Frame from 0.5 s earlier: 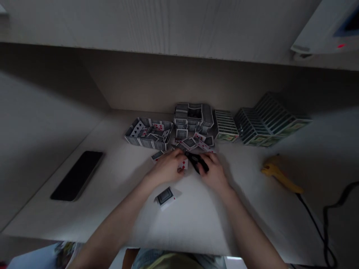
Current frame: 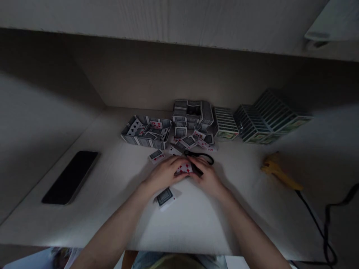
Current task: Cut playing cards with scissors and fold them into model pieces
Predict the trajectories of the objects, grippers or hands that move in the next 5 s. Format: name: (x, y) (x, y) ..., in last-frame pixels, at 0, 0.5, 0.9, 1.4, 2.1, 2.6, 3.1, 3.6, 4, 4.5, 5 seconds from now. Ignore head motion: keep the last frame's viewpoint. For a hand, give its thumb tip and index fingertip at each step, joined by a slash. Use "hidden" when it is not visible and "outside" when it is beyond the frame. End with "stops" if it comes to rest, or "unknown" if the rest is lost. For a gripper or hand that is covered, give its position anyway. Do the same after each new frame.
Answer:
left hand: (187, 175)/(190, 164) (186, 173)/(188, 158) (187, 172)/(188, 157) (187, 170)/(188, 162) (188, 168)/(188, 163) (192, 167)/(188, 165) (191, 165)/(187, 165) (192, 166)/(188, 167) stops
right hand: (190, 173)/(187, 157) (191, 171)/(189, 156) (193, 169)/(193, 154) (192, 169)/(191, 164) (193, 167)/(192, 160) (194, 165)/(194, 168) (196, 166)/(194, 167) (195, 163)/(193, 168) stops

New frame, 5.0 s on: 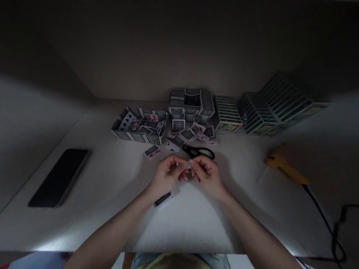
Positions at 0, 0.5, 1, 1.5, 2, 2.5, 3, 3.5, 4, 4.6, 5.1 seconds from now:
black-handled scissors: (195, 151) (195, 151) (195, 151) (195, 151) (195, 151) (195, 151) (195, 151) (195, 151) (195, 151) (194, 155) (204, 149)
red diamonds playing card piece: (187, 164) (186, 165) (190, 169) (189, 169) (186, 163) (187, 170) (184, 164) (186, 162) (185, 158) (175, 151) (165, 145)
left hand: (189, 163)/(184, 165) (186, 163)/(182, 166) (182, 170)/(185, 173) (185, 167)/(185, 169) (188, 167)/(181, 173) (185, 163)/(182, 182) (184, 160)/(181, 166) (184, 157)/(183, 163) (184, 159)/(183, 164) (178, 153)/(173, 156) (167, 146)/(164, 149)
right hand: (191, 162)/(192, 168) (190, 163)/(190, 171) (185, 172)/(188, 177) (185, 171)/(189, 177) (186, 168)/(189, 174) (187, 175)/(187, 180) (188, 164)/(182, 172) (192, 161)/(186, 167) (193, 159)/(191, 167) (201, 160)/(198, 154) (207, 161)/(206, 154)

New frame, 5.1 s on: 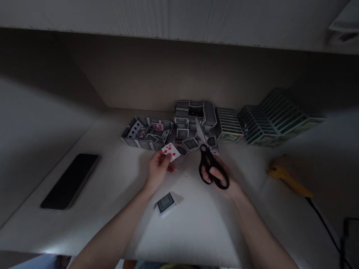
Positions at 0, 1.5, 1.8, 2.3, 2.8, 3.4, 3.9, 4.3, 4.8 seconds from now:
black-handled scissors: (208, 158) (209, 162) (203, 165) (205, 160) (203, 161) (187, 176) stops
red diamonds playing card piece: (171, 152) (189, 182) (189, 177) (188, 178) (184, 162) (160, 146) (170, 153) stops
left hand: (173, 154)/(169, 156) (191, 181)/(190, 189) (190, 172)/(193, 180) (189, 171)/(192, 179) (183, 163)/(182, 167) (160, 148)/(161, 158) (169, 154)/(171, 161) stops
right hand: (210, 169)/(209, 163) (220, 163)/(198, 162) (212, 163)/(192, 161) (225, 161)/(195, 160) (209, 166)/(196, 161) (189, 185)/(181, 174) (189, 184)/(182, 178) stops

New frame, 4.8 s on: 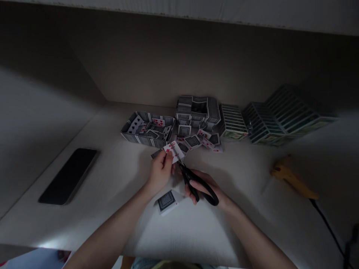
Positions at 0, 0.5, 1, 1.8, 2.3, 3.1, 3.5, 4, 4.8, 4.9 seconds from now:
left hand: (172, 152)/(174, 161) (173, 152)/(174, 161) (172, 152)/(173, 160) (173, 151)/(172, 160) (173, 150)/(172, 160) (166, 150)/(167, 159) stops
right hand: (191, 181)/(181, 177) (190, 182)/(179, 177) (188, 182)/(178, 179) (189, 183)/(184, 184) (188, 183)/(185, 186) (187, 187)/(179, 182) (187, 185)/(180, 184) (186, 185)/(180, 184) (185, 186)/(178, 176) (185, 186)/(178, 175)

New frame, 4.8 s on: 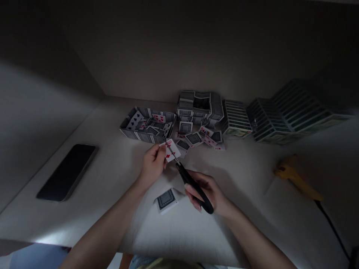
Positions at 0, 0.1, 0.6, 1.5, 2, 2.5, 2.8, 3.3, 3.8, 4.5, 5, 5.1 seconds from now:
black-handled scissors: (187, 178) (187, 178) (186, 176) (201, 158) (209, 153) (209, 153) (208, 153) (209, 153) (204, 154) (186, 152) (183, 151) (182, 151)
red diamonds playing card piece: (170, 150) (170, 150) (169, 155) (159, 147) hidden hidden hidden hidden hidden hidden hidden hidden
yellow hot glue gun: (295, 177) (295, 177) (295, 177) (295, 177) (295, 177) (295, 177) (295, 177) (295, 177) (295, 177) (285, 170) (278, 166) (278, 165)
open tray made of playing cards: (149, 125) (149, 125) (149, 125) (149, 125) (149, 125) (149, 125) (149, 125) (148, 126) (152, 136) stops
left hand: (166, 146)/(167, 156) (166, 146)/(166, 156) (168, 147)/(168, 158) (160, 139)/(163, 147) (178, 132)/(181, 129) (183, 136)/(184, 135) (183, 136)/(184, 136) (173, 144)/(168, 141) (196, 169)/(193, 170) (179, 169)/(179, 176) (176, 169)/(174, 177) (176, 168)/(174, 177)
right hand: (185, 186)/(178, 175) (185, 186)/(178, 174) (184, 184)/(180, 171) (201, 165)/(203, 152) (208, 157)/(208, 149) (208, 157)/(208, 149) (207, 157)/(208, 149) (207, 157)/(208, 149) (201, 166)/(208, 150) unknown

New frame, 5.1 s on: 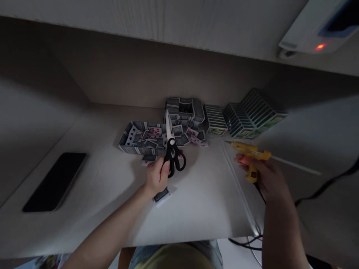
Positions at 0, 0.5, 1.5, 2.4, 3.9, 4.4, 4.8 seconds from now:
black-handled scissors: (172, 149) (175, 149) (177, 150) (180, 151) (182, 153) (172, 148) (185, 162)
yellow hot glue gun: (248, 154) (218, 171) (250, 155) (236, 153) (240, 154) (237, 155) (237, 155)
left hand: (168, 164)/(167, 172) (169, 164)/(168, 172) (171, 164)/(170, 172) (174, 165)/(172, 173) (177, 167)/(173, 174) (164, 159)/(166, 171) (177, 168)/(174, 173)
right hand: (249, 159)/(245, 154) (225, 165)/(211, 168) (251, 154)/(248, 155) (234, 163)/(232, 160) (237, 157)/(245, 154) (186, 159)/(183, 158) (186, 172)/(180, 167)

